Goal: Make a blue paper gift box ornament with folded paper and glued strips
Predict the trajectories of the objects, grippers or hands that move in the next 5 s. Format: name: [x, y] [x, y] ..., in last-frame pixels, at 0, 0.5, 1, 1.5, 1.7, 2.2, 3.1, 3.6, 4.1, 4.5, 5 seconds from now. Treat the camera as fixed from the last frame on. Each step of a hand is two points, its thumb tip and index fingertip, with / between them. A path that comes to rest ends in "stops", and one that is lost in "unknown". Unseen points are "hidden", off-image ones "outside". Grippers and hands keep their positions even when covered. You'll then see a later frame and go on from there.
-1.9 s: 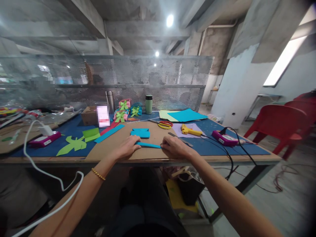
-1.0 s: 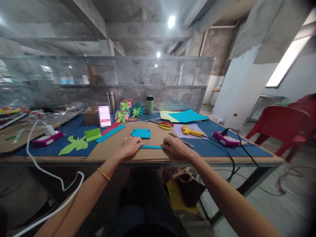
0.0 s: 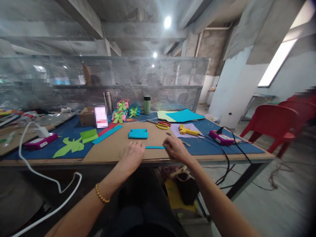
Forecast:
left hand: [143, 149]/[143, 149] [160, 164]/[152, 147] [153, 163]/[154, 148] [158, 168]/[155, 147] [156, 165]/[154, 148] [150, 162]/[146, 148] [155, 165]/[150, 149] [157, 167]/[151, 149] [142, 163]/[134, 146] [156, 165]/[149, 148] [146, 149]/[143, 148]
right hand: [165, 144]/[165, 145] [167, 143]/[165, 143] [154, 158]/[153, 149] [170, 157]/[171, 151] [160, 158]/[161, 146] [151, 163]/[150, 149] [153, 162]/[151, 150] [155, 162]/[151, 149] [153, 164]/[151, 150] [153, 163]/[151, 150] [158, 146]/[159, 149]

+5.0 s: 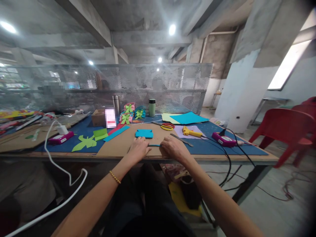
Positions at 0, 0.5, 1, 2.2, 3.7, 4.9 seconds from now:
left hand: [151, 147]/[148, 147] [147, 145]/[144, 149] [143, 150]/[139, 151] [155, 148]/[148, 151] [150, 142]/[150, 146] [150, 142]/[150, 146]
right hand: [163, 145]/[164, 148] [164, 142]/[164, 145] [164, 142]/[165, 145] [164, 140]/[169, 147] [192, 134]/[192, 134] [197, 148]/[188, 145]

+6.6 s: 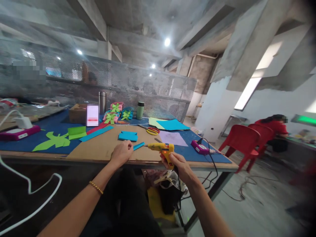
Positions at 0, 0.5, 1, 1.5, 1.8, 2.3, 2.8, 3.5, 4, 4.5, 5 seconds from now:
narrow folded blue paper strip: [135, 147] [135, 148] [136, 147] [137, 147] [137, 147] [137, 147] [137, 148] [131, 150] [123, 154] stops
yellow hot glue gun: [162, 148] [160, 148] [156, 144] [153, 143] [153, 143] [153, 143] [153, 143] [149, 145] [144, 146] [140, 147] [138, 148]
left hand: [131, 147]/[131, 149] [131, 146]/[131, 149] [131, 147]/[132, 148] [133, 147]/[133, 148] [134, 148]/[133, 148] [133, 148]/[133, 148] [133, 148]/[132, 148] [125, 150]/[126, 150] [118, 153]/[119, 155] stops
right hand: [168, 154]/[161, 157] [167, 153]/[160, 156] [159, 147]/[159, 155] [154, 146]/[157, 154] [155, 147]/[157, 154] [154, 147]/[156, 154] [154, 146]/[156, 153] [151, 148]/[151, 155] [147, 149]/[147, 156] [143, 150]/[143, 158] [140, 151]/[142, 160]

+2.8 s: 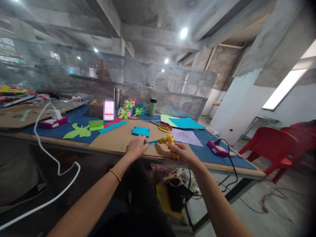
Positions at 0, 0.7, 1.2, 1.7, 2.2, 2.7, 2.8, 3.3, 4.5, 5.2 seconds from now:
narrow folded blue paper strip: [150, 144] [144, 146] [137, 148] [136, 149] [136, 148] [131, 151] [132, 149] [138, 146] [143, 144] [143, 144]
yellow hot glue gun: [167, 140] [163, 142] [158, 143] [154, 143] [153, 144] [152, 144] [150, 144] [153, 144] [144, 144] [145, 144]
left hand: [146, 143]/[145, 143] [138, 145]/[140, 145] [132, 147]/[133, 149] [132, 147]/[133, 149] [132, 147]/[133, 149] [126, 149]/[127, 151] [127, 147]/[128, 149] [132, 146]/[132, 148] [124, 147]/[127, 149] [125, 146]/[127, 149]
right hand: [169, 144]/[169, 151] [165, 145]/[165, 152] [161, 145]/[161, 153] [157, 146]/[157, 155] [155, 147]/[156, 156] [154, 147]/[155, 156] [153, 148]/[154, 157] [155, 146]/[155, 155] [146, 148]/[148, 157] [147, 148]/[149, 157]

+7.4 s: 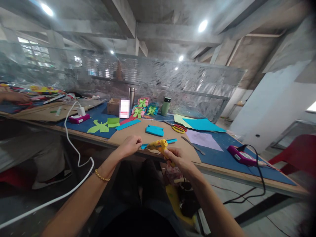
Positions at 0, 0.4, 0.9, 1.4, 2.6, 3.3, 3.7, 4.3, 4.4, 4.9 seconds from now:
narrow folded blue paper strip: [156, 144] [156, 144] [157, 143] [157, 144] [163, 144] [165, 145] stops
yellow hot glue gun: [159, 145] [161, 146] [163, 146] [164, 144] [211, 147] [211, 142] [211, 145] stops
left hand: [140, 144]/[141, 147] [141, 146]/[143, 148] [141, 146]/[142, 149] [140, 146]/[142, 150] [149, 148]/[156, 148] [151, 149]/[160, 148] [153, 148]/[160, 147] [151, 148]/[164, 144] stops
right hand: [163, 149]/[165, 159] [164, 150]/[166, 159] [166, 150]/[167, 159] [166, 149]/[167, 157] [213, 152]/[207, 158] [210, 144]/[211, 146] [184, 141]/[180, 136] [172, 148]/[167, 147] [172, 148]/[168, 148] [183, 141]/[176, 138]

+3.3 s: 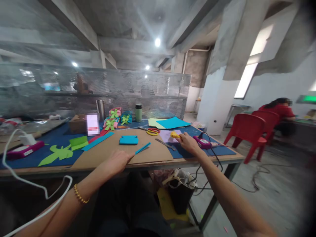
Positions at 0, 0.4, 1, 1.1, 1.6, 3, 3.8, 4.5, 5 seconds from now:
narrow folded blue paper strip: [138, 151] [138, 150] [138, 151] [138, 151] [139, 151] [128, 155] [133, 150] [121, 182] [130, 180]
left hand: [124, 160]/[135, 155] [126, 158]/[134, 155] [125, 158]/[137, 150] [125, 158]/[137, 152] [127, 157]/[138, 153] [115, 164]/[117, 164] [115, 158]/[116, 161] [137, 170]/[135, 177] [134, 154]/[137, 156]
right hand: [177, 138]/[179, 140] [155, 142]/[151, 138] [145, 152]/[142, 152] [146, 152]/[143, 153] [155, 142]/[149, 140] [143, 151]/[142, 154] [147, 143]/[147, 144] [139, 153]/[141, 155] [138, 147]/[138, 149]

